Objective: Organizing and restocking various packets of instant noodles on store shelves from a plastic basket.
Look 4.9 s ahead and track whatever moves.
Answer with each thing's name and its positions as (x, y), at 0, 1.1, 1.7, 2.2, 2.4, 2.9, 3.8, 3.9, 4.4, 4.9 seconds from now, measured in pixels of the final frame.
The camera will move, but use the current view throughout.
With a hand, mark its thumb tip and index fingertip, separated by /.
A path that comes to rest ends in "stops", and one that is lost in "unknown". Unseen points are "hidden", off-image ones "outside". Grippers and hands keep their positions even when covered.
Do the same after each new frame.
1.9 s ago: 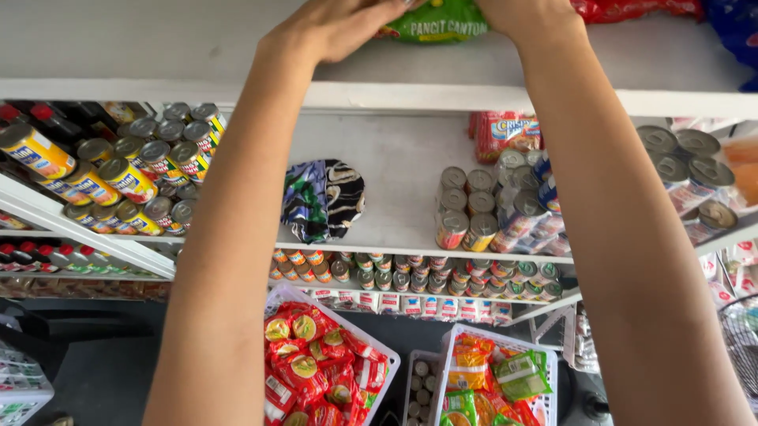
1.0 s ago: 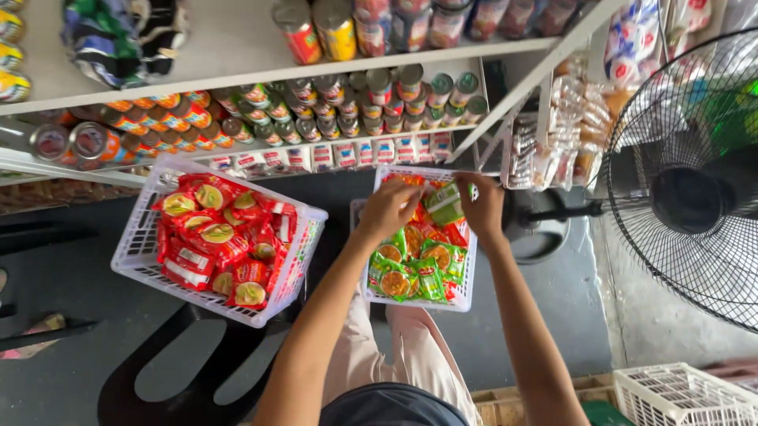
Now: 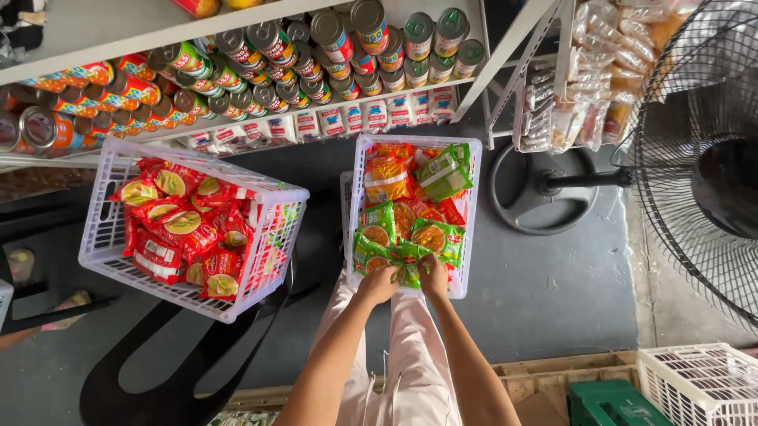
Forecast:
green Pancit Canton noodle packet: (409, 263) (396, 218) (370, 242) (404, 205) (400, 224) (434, 247) (388, 272) (384, 290) (398, 283) (390, 306)
left hand: (398, 282)/(397, 269) (332, 269)/(315, 235) (322, 321)/(315, 313) (327, 365)/(308, 339) (338, 373)/(338, 378) (390, 383)/(395, 371) (293, 371)/(296, 297) (270, 396)/(292, 308) (266, 308)/(315, 266) (265, 304)/(312, 297)
right hand: (419, 261)/(422, 258) (428, 251)/(420, 228) (408, 267)/(372, 243) (440, 253)/(426, 216) (445, 271)/(457, 222) (505, 270)/(481, 238) (460, 328)/(460, 308) (476, 334)/(467, 325) (479, 336)/(489, 327) (436, 334)/(434, 321)

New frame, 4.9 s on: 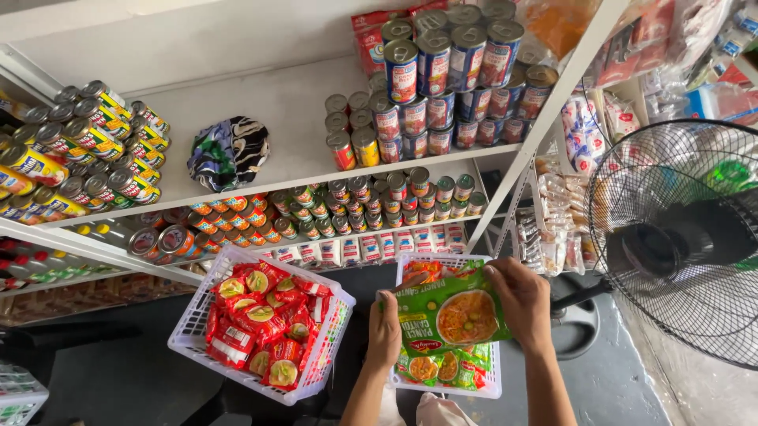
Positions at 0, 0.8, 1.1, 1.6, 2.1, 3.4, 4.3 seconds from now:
green Pancit Canton noodle packet: (452, 314) (315, 237) (193, 61) outside outside outside outside
left hand: (385, 292)/(405, 301) (263, 288)/(268, 246) (130, 111)/(162, 95) outside outside outside outside
right hand: (488, 272)/(486, 271) (371, 222)/(371, 228) (284, 34)/(273, 35) outside outside outside outside

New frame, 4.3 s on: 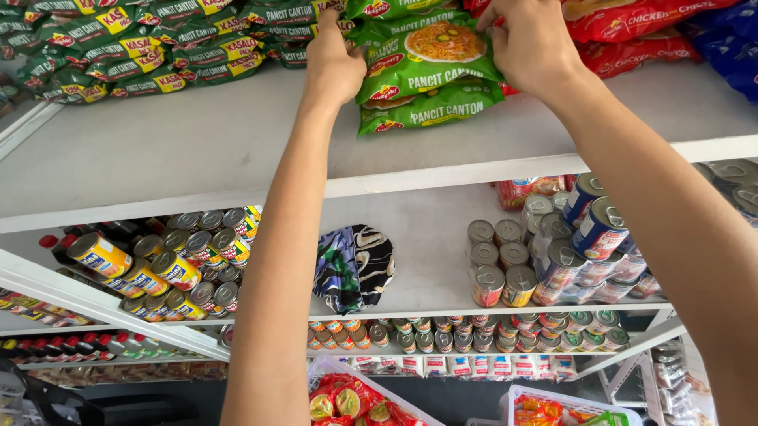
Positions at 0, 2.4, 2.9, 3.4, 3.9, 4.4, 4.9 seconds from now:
right hand: (505, 29)/(488, 31) (484, 11)/(486, 7) outside unknown

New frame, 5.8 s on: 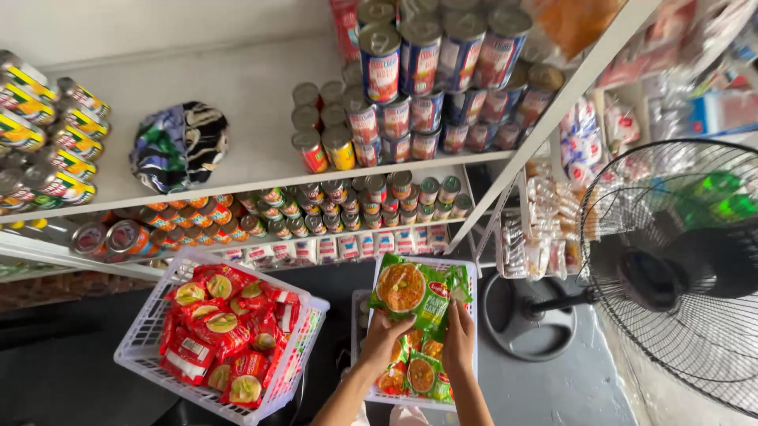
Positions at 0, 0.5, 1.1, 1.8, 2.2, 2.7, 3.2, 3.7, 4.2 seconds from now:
green Pancit Canton noodle packet: (419, 292) (379, 339) (350, 336) (325, 328) (320, 337) (334, 316) (339, 304) (349, 305) (362, 312)
left hand: (409, 315)/(398, 292) (336, 316)/(348, 328) (288, 299)/(300, 326) (280, 295)/(285, 300) (267, 309)/(276, 305) (247, 323)/(300, 286) (286, 323)/(292, 288) (285, 311)/(295, 314) (304, 323)/(309, 320)
right hand: (453, 304)/(445, 295) (428, 318)/(420, 300) (413, 299)/(408, 295) (389, 279)/(383, 280) (391, 285)/(386, 295) (419, 256)/(404, 261) (406, 282)/(398, 273) (430, 281)/(416, 274) (438, 280)/(426, 261)

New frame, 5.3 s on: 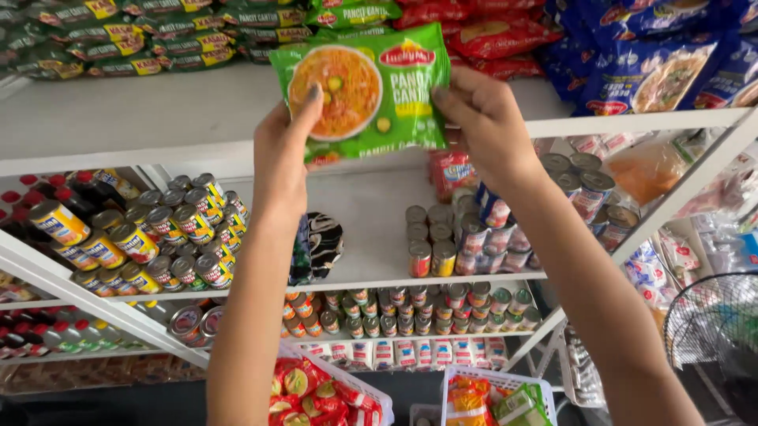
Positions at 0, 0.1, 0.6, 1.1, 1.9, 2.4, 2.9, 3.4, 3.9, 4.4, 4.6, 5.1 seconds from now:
green Pancit Canton noodle packet: (361, 95) (354, 51) (364, 51) (366, 55) (355, 50) (361, 52) hidden hidden hidden hidden hidden hidden
green Pancit Canton noodle packet: outside outside outside outside outside outside outside outside outside outside outside (520, 394)
left hand: (313, 98)/(327, 94) (299, 48)/(314, 56) (318, 35)/(321, 53) (325, 38)/(321, 37) (353, 47)/(342, 29) (359, 54)/(345, 20) (389, 125)/(388, 110) (493, 358)/(503, 343) outside outside outside (473, 363)/(477, 364)
right hand: (437, 94)/(419, 87) (424, 40)/(408, 35) (407, 36)/(406, 10) (410, 36)/(406, 22) (369, 64)/(371, 29) (374, 57)/(370, 27) (491, 156)/(478, 145) (524, 356)/(522, 347) outside outside outside (567, 389)/(564, 387)

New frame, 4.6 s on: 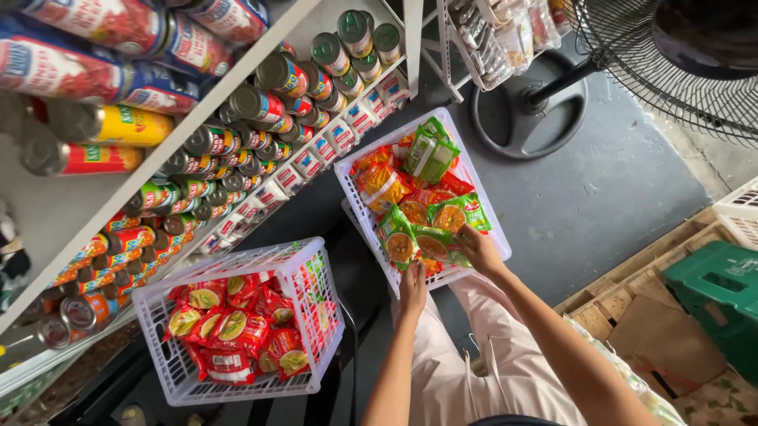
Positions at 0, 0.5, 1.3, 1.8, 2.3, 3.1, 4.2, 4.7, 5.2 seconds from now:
green Pancit Canton noodle packet: (438, 246) (407, 277) (278, 360) (299, 371) (352, 353) (310, 344) hidden hidden outside
left hand: (421, 262)/(420, 257) (338, 273)/(351, 256) (193, 387)/(227, 367) (193, 398)/(236, 387) outside/(246, 419) outside/(195, 408) unknown
right hand: (453, 243)/(457, 238) (459, 268)/(459, 254) (349, 398)/(340, 383) (367, 405)/(358, 374) (437, 314)/(446, 310) (370, 330)/(357, 292) unknown

